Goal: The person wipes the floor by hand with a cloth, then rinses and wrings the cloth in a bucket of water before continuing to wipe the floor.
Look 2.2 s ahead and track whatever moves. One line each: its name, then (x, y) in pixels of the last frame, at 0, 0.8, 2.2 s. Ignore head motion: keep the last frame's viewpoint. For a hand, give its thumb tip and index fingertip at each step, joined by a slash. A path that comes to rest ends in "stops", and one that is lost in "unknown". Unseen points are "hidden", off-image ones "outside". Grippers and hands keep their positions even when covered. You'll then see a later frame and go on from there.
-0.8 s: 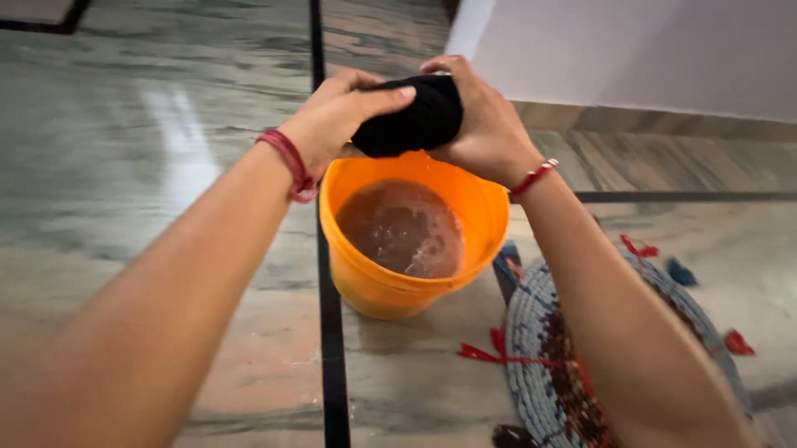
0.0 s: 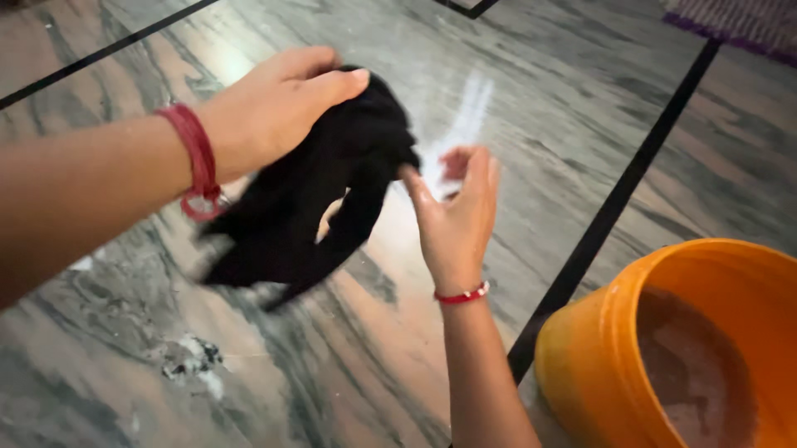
black cloth: (318, 187) (171, 199) outside
left hand: (355, 85)/(346, 97) (105, 170)/(155, 160) outside
right hand: (412, 174)/(433, 175) (182, 158)/(211, 201) outside

